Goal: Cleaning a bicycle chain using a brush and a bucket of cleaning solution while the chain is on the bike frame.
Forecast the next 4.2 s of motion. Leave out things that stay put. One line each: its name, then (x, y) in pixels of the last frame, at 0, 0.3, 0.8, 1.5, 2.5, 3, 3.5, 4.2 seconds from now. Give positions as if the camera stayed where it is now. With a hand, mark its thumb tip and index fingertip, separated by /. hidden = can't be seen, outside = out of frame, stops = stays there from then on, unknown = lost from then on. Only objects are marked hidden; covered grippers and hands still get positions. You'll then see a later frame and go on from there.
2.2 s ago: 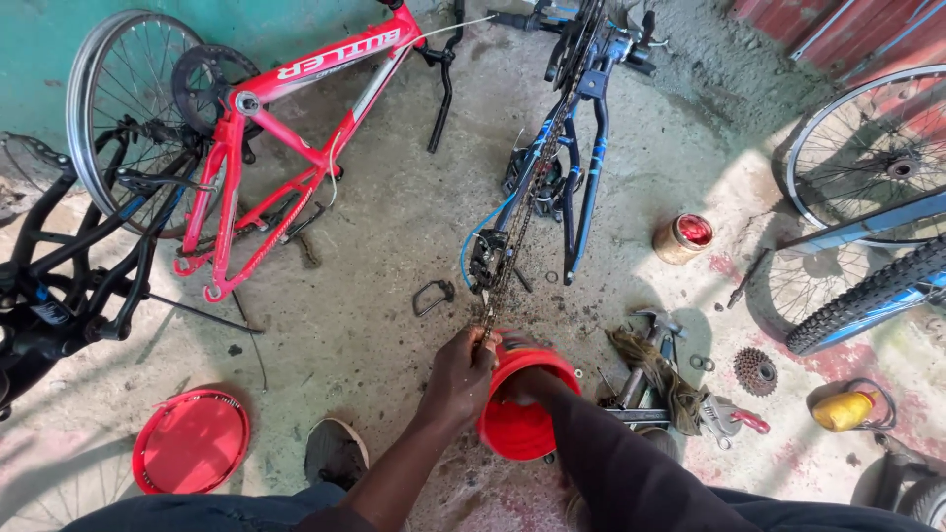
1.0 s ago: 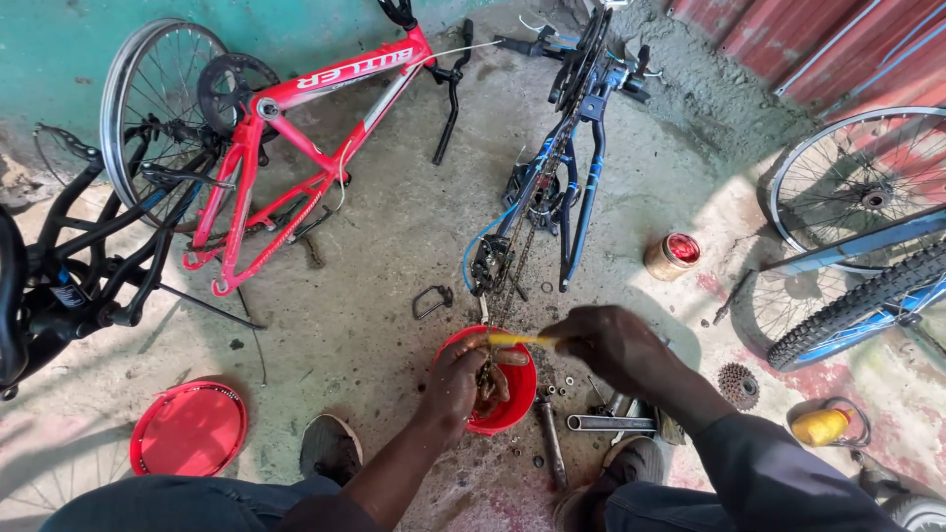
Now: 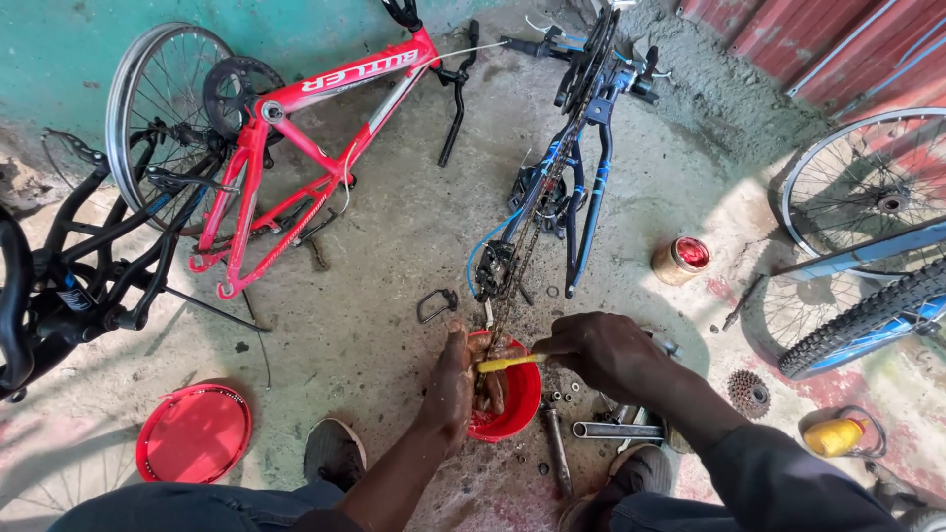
yellow toothbrush: (510, 362) (510, 354) (507, 362) (531, 301) (517, 356) (517, 368) (525, 336) (522, 317)
left hand: (446, 324)/(504, 344) (442, 322)/(504, 333) (446, 323)/(503, 332) (444, 320)/(512, 329) (464, 317)/(482, 340) (467, 327)/(507, 354) (458, 328)/(508, 347) (437, 317)/(483, 335)
right hand: (555, 345)/(546, 347) (558, 338)/(540, 332) (548, 336)/(535, 336) (569, 304)/(560, 300) (553, 361)/(542, 378) (555, 370)/(545, 388) (563, 347)/(545, 357) (560, 343)/(537, 344)

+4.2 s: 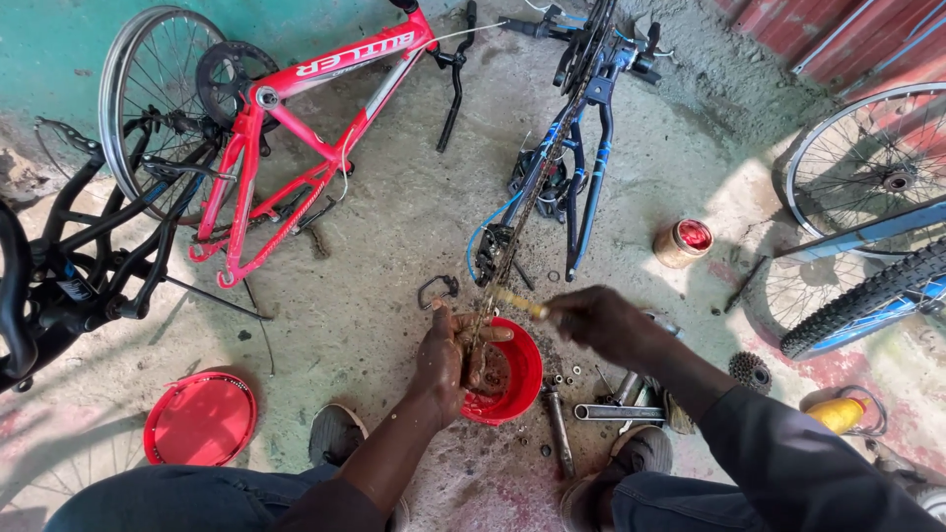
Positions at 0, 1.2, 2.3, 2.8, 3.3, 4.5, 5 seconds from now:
yellow toothbrush: (520, 303) (518, 324) (511, 354) (518, 335) (528, 296) (506, 370) hidden
small red bucket: (494, 369) (494, 369) (494, 369) (494, 369) (494, 369) (494, 369) (515, 368)
left hand: (434, 303)/(481, 321) (483, 310)/(489, 300) (465, 299)/(501, 309) (475, 302)/(487, 322) (489, 311)/(509, 323) (481, 318)/(490, 319) (484, 327)/(497, 334)
right hand: (559, 329)/(536, 330) (560, 336)/(537, 345) (553, 361)/(530, 372) (549, 346)/(536, 346) (564, 317)/(544, 325) (536, 376)/(532, 369) (512, 378)/(523, 363)

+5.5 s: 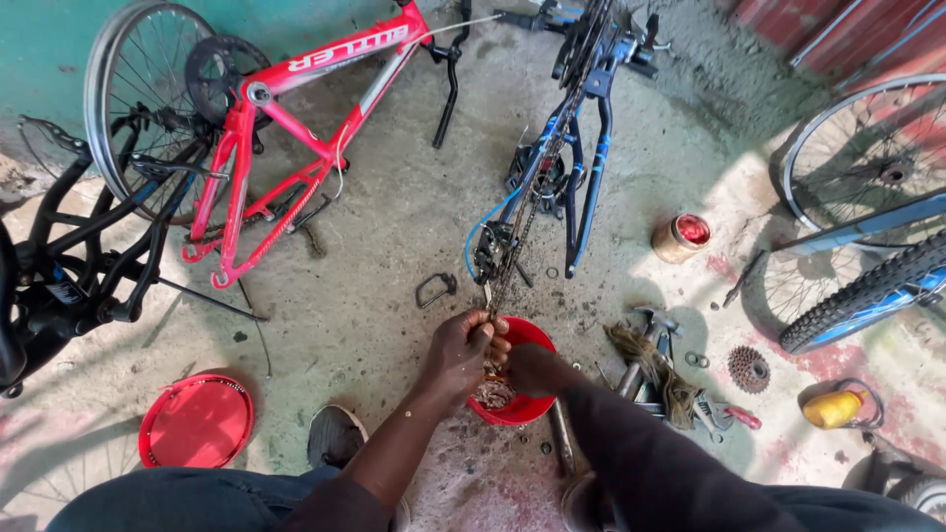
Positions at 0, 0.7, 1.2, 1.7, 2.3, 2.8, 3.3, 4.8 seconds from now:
yellow toothbrush: hidden (523, 316) (518, 323) (524, 298) (529, 282) (502, 336) (539, 307) (504, 352)
left hand: (485, 324)/(503, 325) (482, 330)/(505, 311) (455, 296)/(508, 312) (450, 290)/(499, 304) (429, 292)/(499, 300) (414, 295)/(491, 298) (473, 316)/(513, 332) (436, 303)/(507, 322)
right hand: (518, 379)/(518, 377) (572, 319)/(558, 327) (566, 336)/(551, 338) (570, 306)/(558, 316) (556, 311)/(543, 308) (532, 349)/(515, 346) (579, 304)/(580, 319) (545, 330)/(550, 332)

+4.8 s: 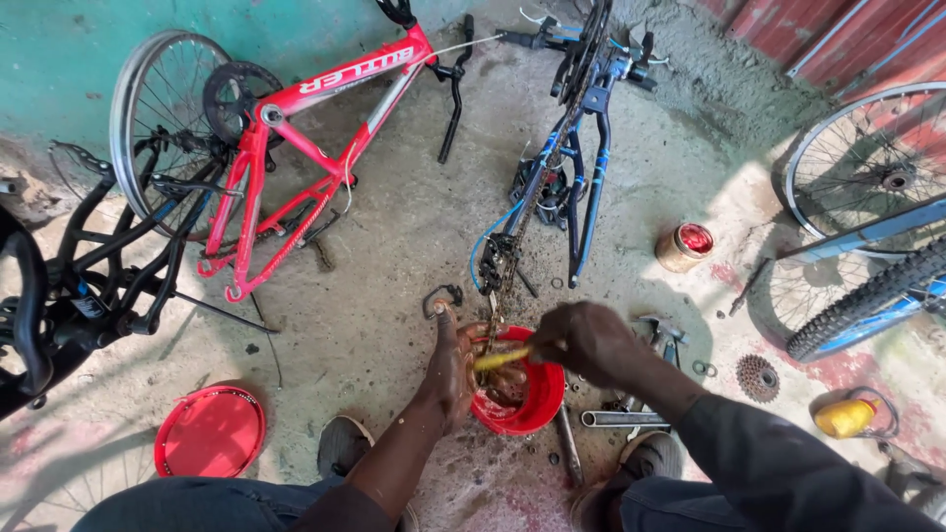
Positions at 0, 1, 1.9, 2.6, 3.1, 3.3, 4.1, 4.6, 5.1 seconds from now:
yellow toothbrush: (503, 358) (527, 323) (524, 314) (520, 332) (597, 252) (608, 218) (515, 275) (548, 299) (520, 347)
bicycle chain: (510, 269) (513, 269) (512, 264) (518, 264) (520, 254) (527, 247) (532, 241) (517, 247) (532, 252)
left hand: (437, 310)/(506, 329) (443, 306)/(499, 327) (447, 297)/(479, 326) (476, 303)/(501, 326) (484, 314)/(502, 319) (490, 307)/(505, 294) (487, 334)/(501, 343) (474, 324)/(486, 323) (510, 321)/(519, 325)
right hand: (543, 335)/(548, 338) (556, 340)/(547, 356) (561, 338)/(544, 350) (552, 339)/(539, 354) (622, 276)/(613, 285) (635, 245)/(622, 255) (500, 304)/(496, 310) (549, 327)/(527, 340) (522, 370)/(529, 366)

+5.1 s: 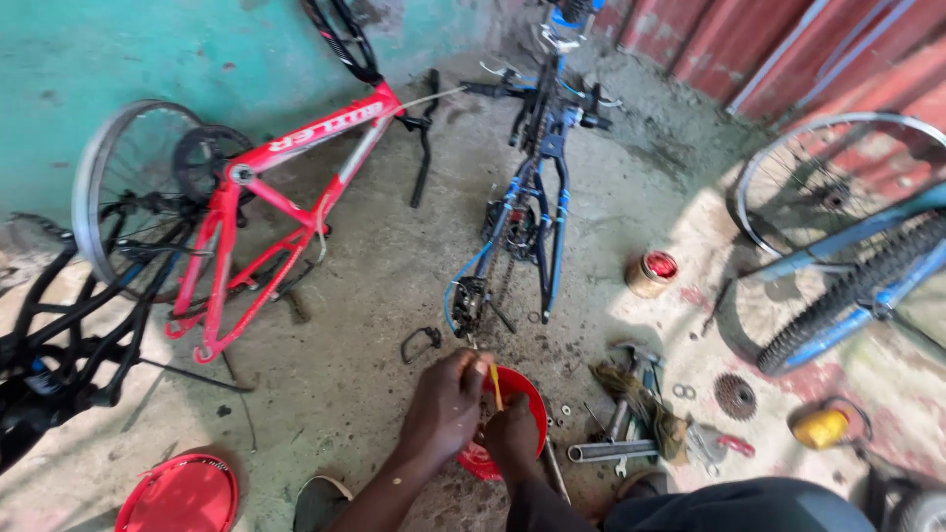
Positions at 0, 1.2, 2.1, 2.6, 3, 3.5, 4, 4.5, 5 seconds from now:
yellow toothbrush: (495, 387) (484, 407) (511, 387) (510, 333) (494, 380) (482, 403) (488, 375) (485, 385) (498, 353)
small red bucket: (497, 423) (508, 438) (503, 423) stops
left hand: (478, 366)/(488, 369) (472, 373)/(476, 372) (448, 370)/(468, 375) (467, 401)/(476, 362) (431, 369)/(478, 369) (422, 365)/(485, 372) (418, 364)/(478, 367) (419, 364)/(462, 362) (425, 366)/(480, 368)
right hand: (499, 411)/(507, 405) (492, 432)/(495, 423) (548, 392)/(542, 403) (539, 349)/(536, 361) (536, 365)/(538, 383) (523, 378)/(522, 398) (527, 362)/(533, 384) (525, 380)/(531, 395) (533, 353)/(544, 360)

